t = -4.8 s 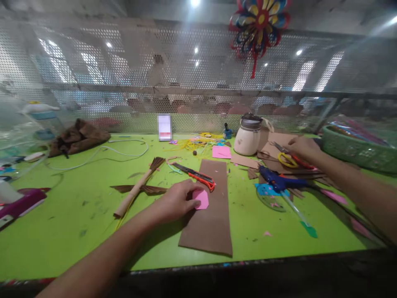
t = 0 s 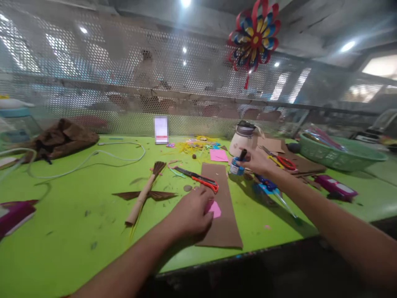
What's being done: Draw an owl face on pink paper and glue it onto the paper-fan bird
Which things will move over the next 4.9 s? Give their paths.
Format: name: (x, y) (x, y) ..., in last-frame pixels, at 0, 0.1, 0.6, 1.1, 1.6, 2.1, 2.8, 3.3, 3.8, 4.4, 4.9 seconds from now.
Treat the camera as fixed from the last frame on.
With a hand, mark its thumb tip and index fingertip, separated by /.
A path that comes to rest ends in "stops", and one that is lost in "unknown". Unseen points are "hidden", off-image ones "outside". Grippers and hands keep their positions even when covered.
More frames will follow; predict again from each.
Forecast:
black pen with blue-painted tip: (241, 158) (244, 164) (243, 171) (253, 163) (260, 163) (258, 169) (237, 191) (234, 194) (231, 196) stops
small blue paint jar: (236, 169) (238, 176) stops
left hand: (211, 211)/(214, 206) (212, 213)/(216, 202) (213, 219)/(220, 202) (211, 219)/(218, 196) (212, 221)/(221, 201) (215, 222)/(220, 199) (216, 222)/(220, 186) stops
right hand: (236, 164)/(236, 149) (239, 172)/(238, 156) (238, 175)/(240, 159) (250, 155)/(252, 163) (265, 153)/(264, 163) (264, 155)/(264, 163) (239, 184)/(239, 186) (235, 188)/(236, 189) (231, 192)/(232, 191) stops

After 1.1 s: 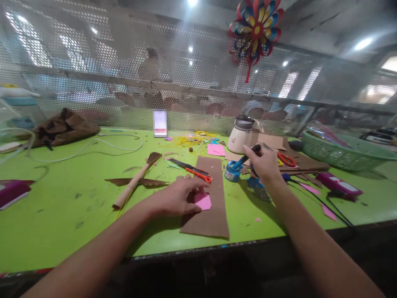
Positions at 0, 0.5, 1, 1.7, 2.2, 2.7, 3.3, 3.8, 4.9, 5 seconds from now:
black pen with blue-painted tip: (247, 156) (254, 155) (251, 160) (226, 181) (223, 183) (221, 186) stops
left hand: (199, 209)/(209, 187) (200, 211)/(211, 192) (202, 212)/(210, 190) (204, 212)/(212, 177) stops
right hand: (245, 147)/(247, 156) (260, 145)/(259, 155) (257, 145)/(258, 155) (228, 173)/(229, 176) (225, 177)/(226, 179) (221, 181)/(222, 182) stops

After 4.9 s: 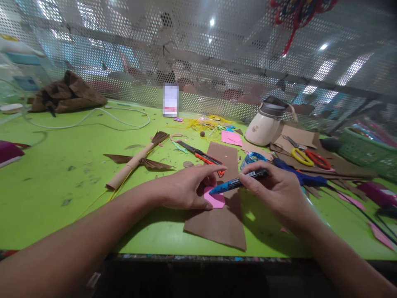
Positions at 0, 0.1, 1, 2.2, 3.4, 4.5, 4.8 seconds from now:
black pen with blue-painted tip: (238, 182) (238, 182) (238, 181) (239, 182) (248, 178) (246, 179) (245, 178)
right hand: (240, 178)/(241, 178) (239, 177)/(240, 177) (240, 177)/(241, 178) (240, 177)/(242, 178) (249, 169)/(251, 172) (245, 171)/(248, 175) (245, 172)/(246, 175)

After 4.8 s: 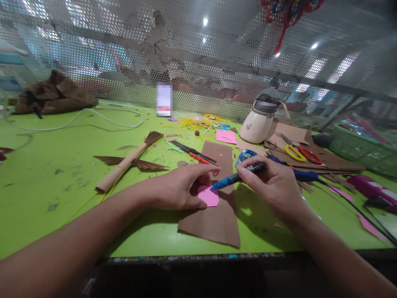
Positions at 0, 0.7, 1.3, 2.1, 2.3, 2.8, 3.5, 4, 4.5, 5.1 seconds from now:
black pen with blue-painted tip: (238, 176) (239, 178) (239, 179) (239, 179) (240, 181) (243, 189) (260, 167) (240, 180) stops
right hand: (238, 170)/(239, 173) (238, 170)/(240, 173) (239, 172)/(241, 175) (241, 176)/(240, 173) (242, 182)/(239, 176) (240, 193)/(237, 192) (259, 159)/(257, 164) (238, 179)/(237, 179) (238, 181)/(237, 185) (239, 180)/(238, 183)

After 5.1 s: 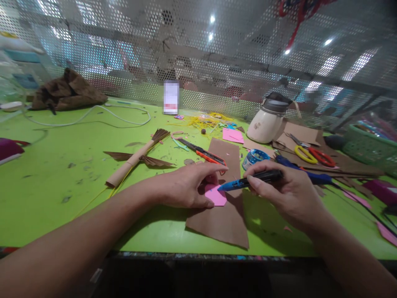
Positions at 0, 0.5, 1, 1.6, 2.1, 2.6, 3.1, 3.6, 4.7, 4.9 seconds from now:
black pen with blue-painted tip: (250, 181) (250, 181) (250, 181) (251, 181) (269, 169) (276, 164) (293, 140) (268, 148) (304, 147) (289, 153)
right hand: (248, 179)/(247, 183) (248, 180)/(246, 183) (248, 179)/(247, 182) (249, 179)/(248, 182) (276, 156)/(269, 164) (283, 150)/(277, 158) (300, 124)/(306, 138) (262, 139)/(267, 151) (310, 129)/(311, 140) unknown

